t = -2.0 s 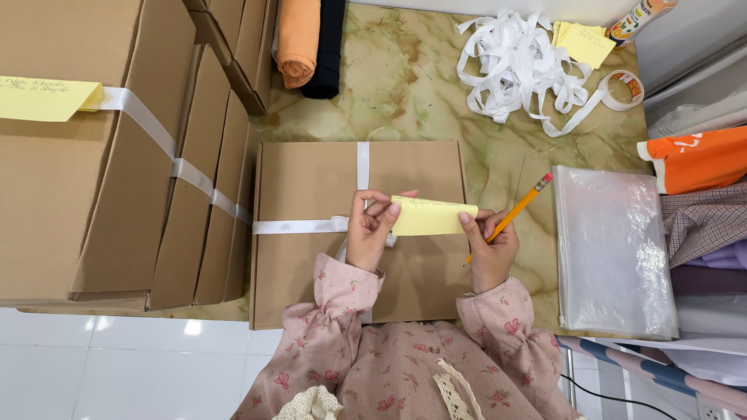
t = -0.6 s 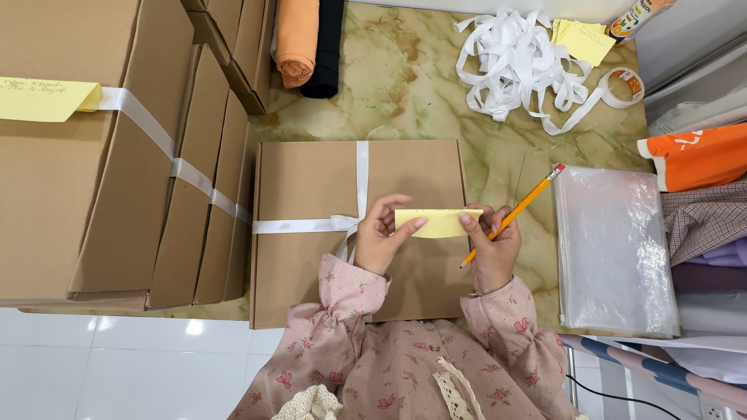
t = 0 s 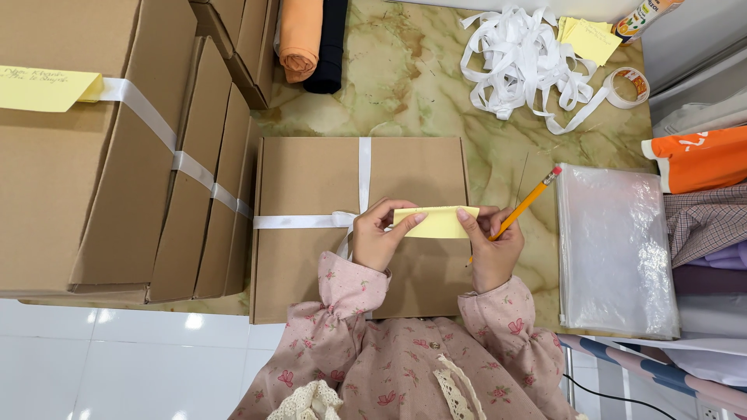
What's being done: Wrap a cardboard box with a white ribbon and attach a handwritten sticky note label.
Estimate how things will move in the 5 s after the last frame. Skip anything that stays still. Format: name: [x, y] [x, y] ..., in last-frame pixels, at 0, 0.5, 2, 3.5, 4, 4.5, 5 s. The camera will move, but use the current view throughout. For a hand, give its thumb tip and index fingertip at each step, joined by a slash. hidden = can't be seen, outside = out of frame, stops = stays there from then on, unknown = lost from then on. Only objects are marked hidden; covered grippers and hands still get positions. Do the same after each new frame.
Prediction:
folded yellow sticky note: [434, 222] [431, 226] [428, 237] [430, 232] [437, 229] stops
orange pencil with pink eraser: [514, 215] [502, 214] [488, 214] [493, 219] [502, 222] stops
left hand: [421, 216]/[413, 206] [423, 215]/[419, 207] [428, 224]/[427, 219] [418, 211]/[416, 212] [407, 205]/[407, 206] [409, 207]/[411, 210] [405, 204]/[404, 205]
right hand: [464, 210]/[494, 230] [460, 214]/[488, 229] [446, 222]/[479, 230] [453, 212]/[483, 229] [461, 212]/[489, 232] stops

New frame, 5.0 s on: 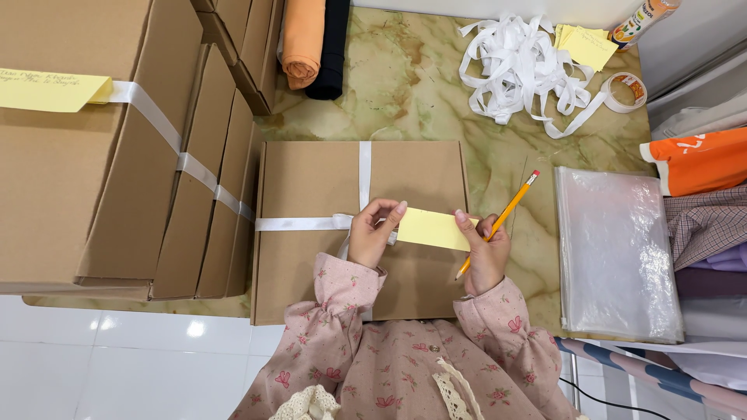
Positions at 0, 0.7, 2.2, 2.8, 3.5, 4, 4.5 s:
folded yellow sticky note: [435, 229] [429, 218] [416, 206] [411, 206] [416, 203] stops
orange pencil with pink eraser: [497, 224] [498, 219] [455, 193] [445, 196] [441, 208] stops
left hand: [403, 205]/[402, 206] [391, 200]/[389, 198] [389, 200]/[386, 192] [397, 209]/[396, 208] [395, 208]/[384, 198] stops
right hand: [460, 213]/[487, 237] [461, 212]/[486, 229] [432, 179]/[438, 190] [413, 179]/[416, 181] [401, 186]/[410, 196] [398, 187]/[405, 201] [399, 189]/[406, 201]

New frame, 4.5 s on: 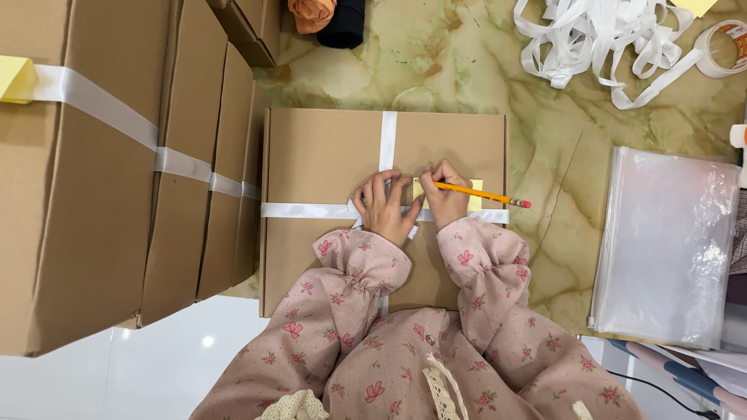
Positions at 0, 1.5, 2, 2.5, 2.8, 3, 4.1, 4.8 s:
orange pencil with pink eraser: [476, 192] [482, 192] [488, 195] [485, 195] [487, 194] [501, 194] [496, 195] [494, 194]
right hand: [427, 171]/[435, 187] [433, 172]/[440, 187] [438, 175]/[443, 187] [437, 172]/[443, 189] [438, 175]/[444, 188] [445, 166]/[451, 182] [443, 172]/[449, 189] [445, 178]/[452, 191]

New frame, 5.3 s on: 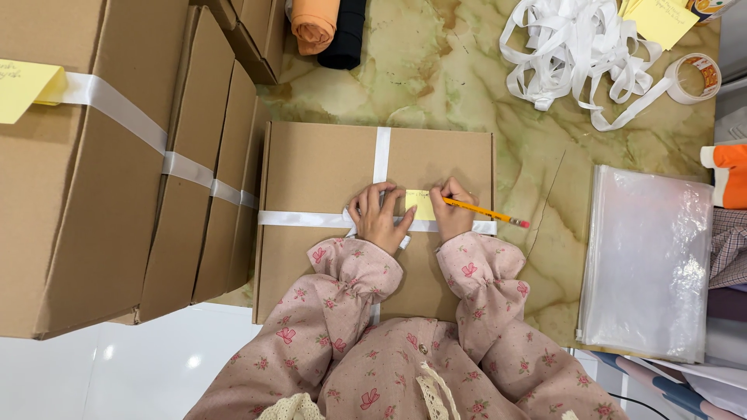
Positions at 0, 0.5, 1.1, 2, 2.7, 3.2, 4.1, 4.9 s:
orange pencil with pink eraser: [480, 210] [485, 205] [484, 209] [498, 209] [495, 210] [502, 210] [509, 215] [509, 217]
right hand: [438, 185]/[443, 202] [440, 189]/[446, 201] [443, 187]/[448, 202] [450, 185]/[455, 202] [452, 188]/[457, 205] [457, 189]/[461, 203] [464, 185]/[469, 202] [467, 190]/[470, 205]

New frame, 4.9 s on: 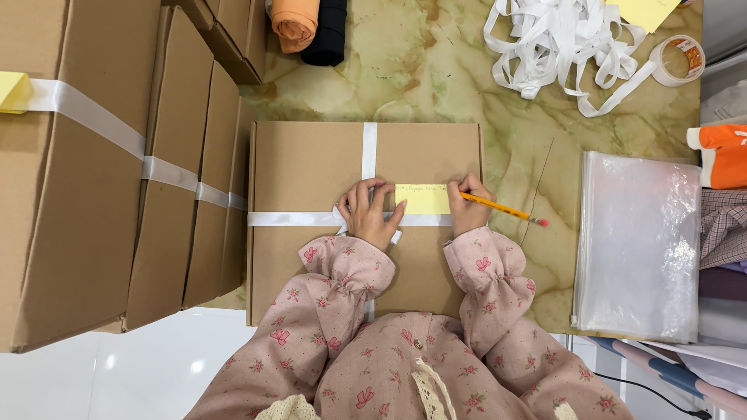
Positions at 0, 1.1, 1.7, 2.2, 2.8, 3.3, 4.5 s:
orange pencil with pink eraser: [498, 207] [505, 206] [460, 198] [455, 201] [465, 198] [463, 204] [467, 208]
right hand: [456, 182]/[460, 197] [465, 183]/[469, 196] [410, 184]/[418, 196] [408, 189]/[417, 199] [412, 186]/[420, 197] [415, 186]/[423, 200] [421, 187]/[429, 201]

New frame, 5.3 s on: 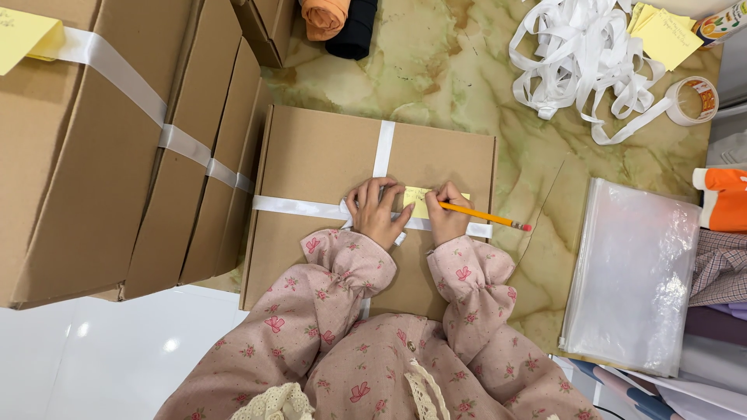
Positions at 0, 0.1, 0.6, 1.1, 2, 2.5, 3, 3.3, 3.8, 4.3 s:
orange pencil with pink eraser: [479, 215] [479, 213] [477, 218] [482, 215] [486, 218] [488, 220] [491, 219] [488, 224] [492, 222] [505, 227]
right hand: [433, 193]/[440, 206] [433, 194]/[439, 207] [436, 191]/[441, 207] [438, 195]/[443, 207] [444, 195]/[448, 207] [447, 192]/[451, 207] [449, 192]/[452, 208] [450, 194]/[453, 211] [454, 195]/[457, 210] [463, 194]/[467, 207]

